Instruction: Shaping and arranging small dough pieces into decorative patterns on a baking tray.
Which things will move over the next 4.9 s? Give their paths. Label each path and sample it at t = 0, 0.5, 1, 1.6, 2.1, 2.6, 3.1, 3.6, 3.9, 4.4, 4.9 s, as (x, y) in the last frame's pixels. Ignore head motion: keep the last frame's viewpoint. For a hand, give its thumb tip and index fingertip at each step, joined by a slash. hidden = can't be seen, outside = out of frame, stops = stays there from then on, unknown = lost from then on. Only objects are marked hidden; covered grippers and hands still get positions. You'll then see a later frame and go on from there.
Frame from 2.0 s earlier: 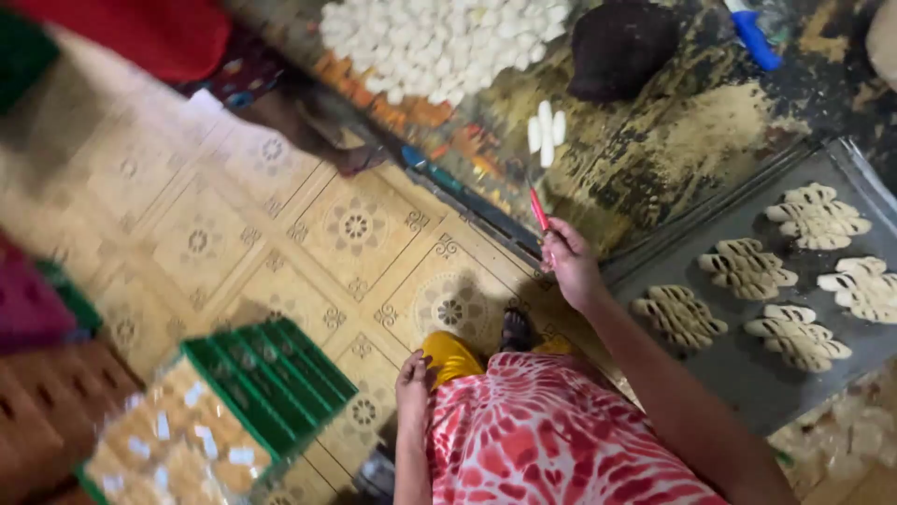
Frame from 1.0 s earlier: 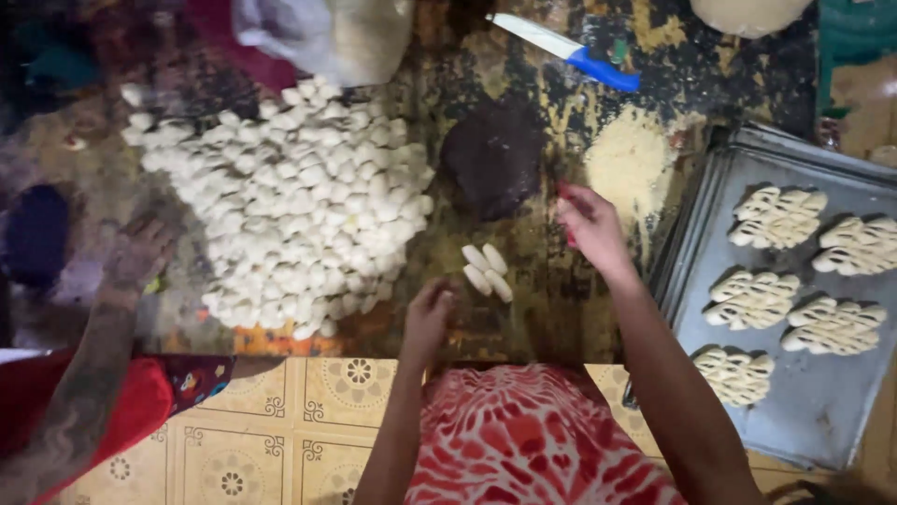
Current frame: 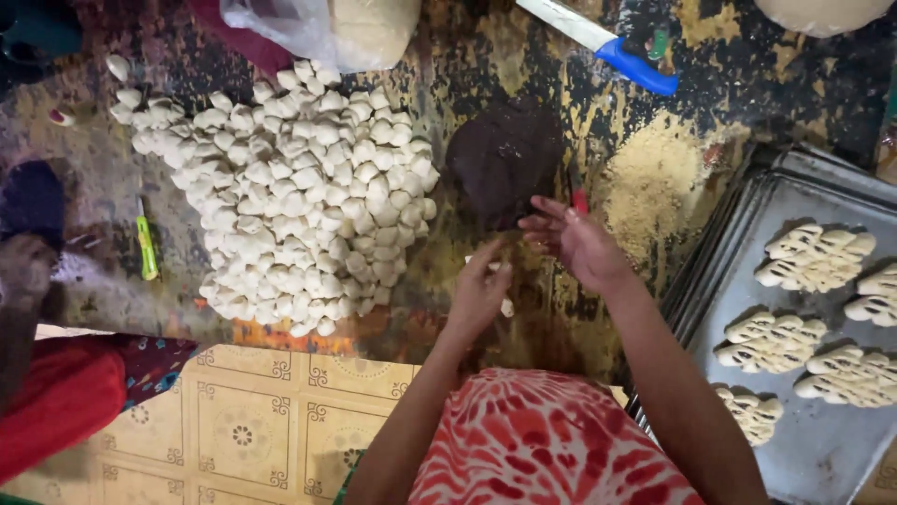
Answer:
small white dough piece: hidden hidden hidden hidden (440, 310) (473, 326) (480, 326) stops
left hand: (507, 267)/(502, 240) (531, 242)/(529, 231) (511, 184)/(501, 144) (383, 204)/(372, 179) (434, 326)/(436, 313) (463, 338)/(460, 307) (480, 337)/(483, 327) (474, 335)/(476, 326) (474, 346)/(475, 324) stops
right hand: (574, 210)/(535, 196) (557, 228)/(516, 241) (522, 182)/(526, 145) (517, 241)/(516, 218) (504, 234)/(510, 228) (501, 308)/(505, 295) (487, 367)/(484, 343) (488, 344)/(484, 325) (485, 350)/(481, 335) (479, 349)/(483, 340) (479, 347)/(486, 341)

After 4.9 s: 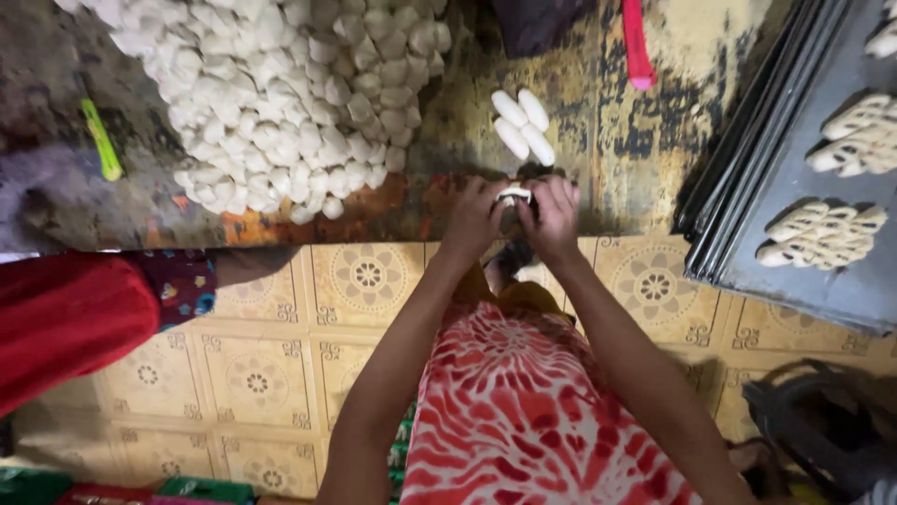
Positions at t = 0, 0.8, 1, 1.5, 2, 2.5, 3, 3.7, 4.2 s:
small white dough piece: (513, 194) (515, 197) (515, 195) (516, 212) (504, 209) (509, 169) stops
small white dough piece: hidden hidden hidden hidden hidden hidden (451, 184) (503, 201) (499, 205)
left hand: (505, 202)/(507, 184) (512, 204)/(515, 182) (519, 199)/(509, 186) (516, 222)/(514, 203) (503, 224)/(499, 190) (435, 65)/(426, 30) (454, 195)/(456, 172) (499, 203)/(507, 193) (494, 203)/(492, 195)
right hand: (518, 199)/(526, 191) (528, 211)/(523, 184) (526, 200)/(531, 193) (522, 222)/(523, 202) (518, 216)/(519, 207) (537, 166)/(542, 145) (533, 58)/(537, 37) (521, 220)/(515, 198) (525, 215)/(509, 194)

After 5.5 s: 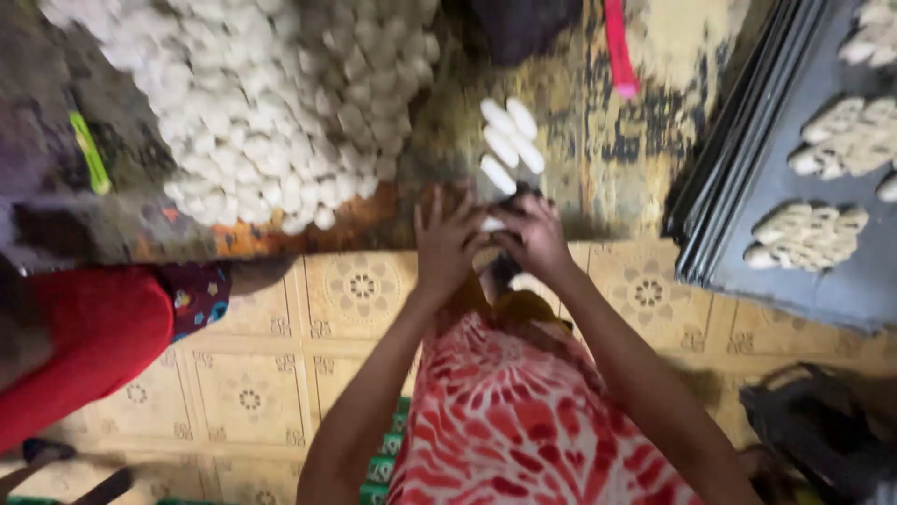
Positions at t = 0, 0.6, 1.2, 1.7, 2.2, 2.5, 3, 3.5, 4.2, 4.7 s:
red-handled knife: (617, 36) (617, 36) (617, 36) (617, 52) (532, 167) (535, 192) (538, 188) (524, 163) (510, 168) (514, 172)
small white dough piece: (491, 223) (515, 207) hidden hidden hidden hidden hidden hidden hidden hidden
left hand: (491, 237)/(488, 211) (494, 214)/(491, 187) (518, 194)/(526, 154) (521, 148)/(516, 105) (526, 151)/(530, 114) (527, 166)/(534, 129) (522, 149)/(525, 116) (515, 146)/(519, 114) (501, 146)/(504, 116) (502, 153)/(505, 123)
right hand: (491, 238)/(489, 211) (519, 219)/(521, 218) (525, 163)/(542, 161) (625, 70)/(618, 16) (525, 166)/(536, 130) (525, 198)/(529, 161) (519, 199)/(522, 164) (514, 167)/(520, 129) (503, 177)/(506, 138) (503, 186)/(510, 148)

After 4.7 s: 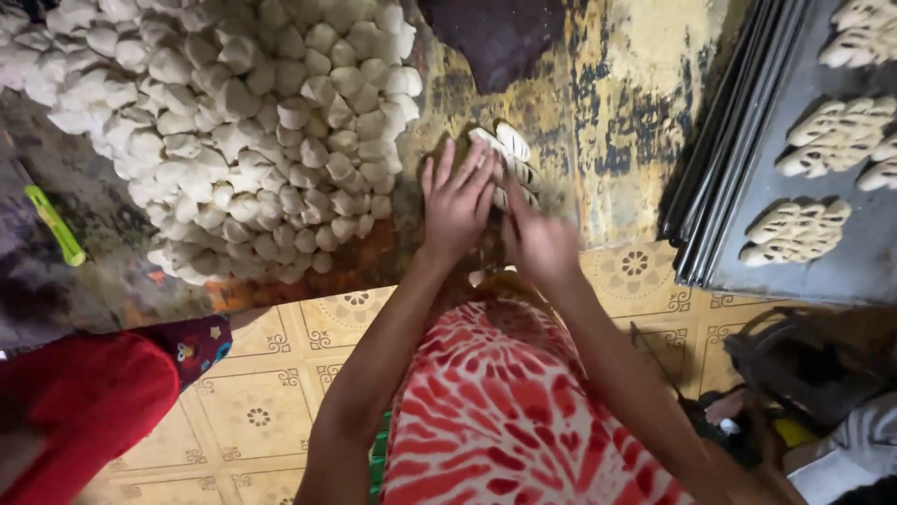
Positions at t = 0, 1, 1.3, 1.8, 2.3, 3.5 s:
red-handled knife: (506, 194) (488, 186) (569, 185) (601, 190) stops
cluster of white dough rolls: (505, 163) (506, 166) (513, 171) (505, 166) (613, 93) outside
left hand: (495, 184)/(496, 155) (484, 186)/(483, 157) (489, 194)/(481, 150) (493, 191)/(516, 127) (615, 61)/(617, 55) outside
right hand: (502, 220)/(504, 180) (484, 218)/(484, 181) (562, 218)/(574, 179) (504, 210)/(532, 143) (612, 154)/(673, 120) outside

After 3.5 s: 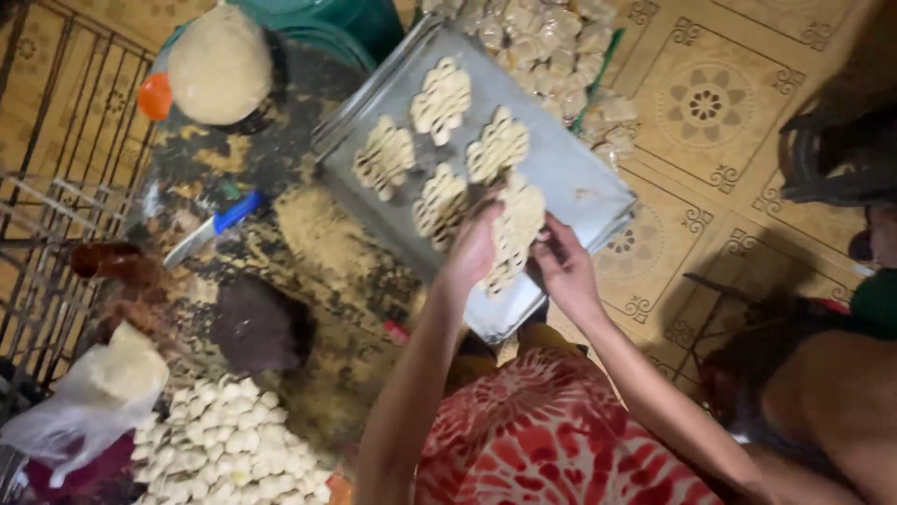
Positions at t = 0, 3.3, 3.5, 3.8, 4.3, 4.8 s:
red-handled knife: (397, 332) (397, 332) (397, 332) (397, 332) (386, 324) (385, 311)

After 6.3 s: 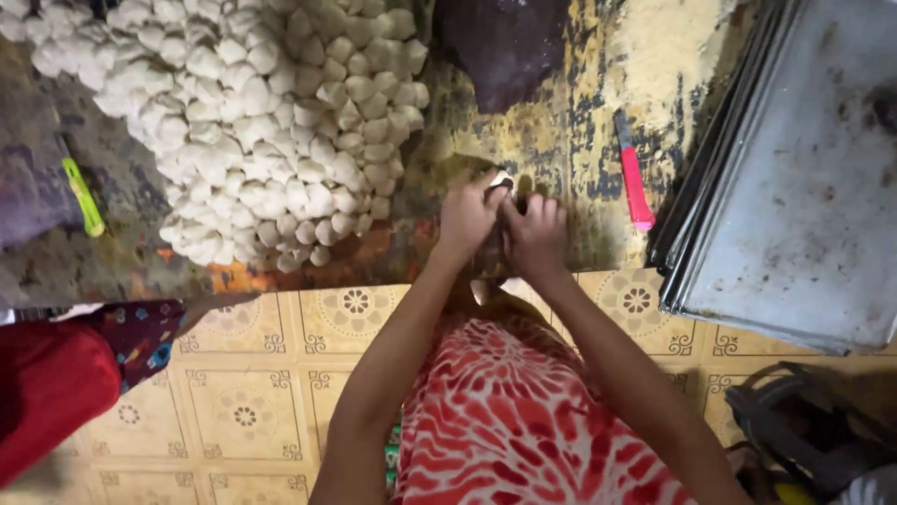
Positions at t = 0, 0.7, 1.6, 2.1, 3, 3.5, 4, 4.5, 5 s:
small white dough piece: (500, 180) (497, 191) (495, 197) (485, 205) (473, 153) stops
small white dough piece: hidden hidden hidden hidden (439, 198) (493, 210) (493, 209) (492, 222) (496, 221)
left hand: (503, 189)/(495, 171) (495, 202)/(499, 185) (501, 211)/(498, 192) (487, 215)/(485, 186) (449, 207)/(438, 197) (494, 213)/(497, 202) (496, 213)/(494, 190) (490, 233)/(489, 207) (493, 228)/(490, 206)
right hand: (509, 226)/(507, 200) (501, 206)/(508, 197) (504, 213)/(508, 199) (495, 212)/(496, 199) (469, 108)/(479, 102) (511, 227)/(507, 204) (506, 212)/(503, 197) (495, 234)/(497, 213) (499, 228)/(501, 210)

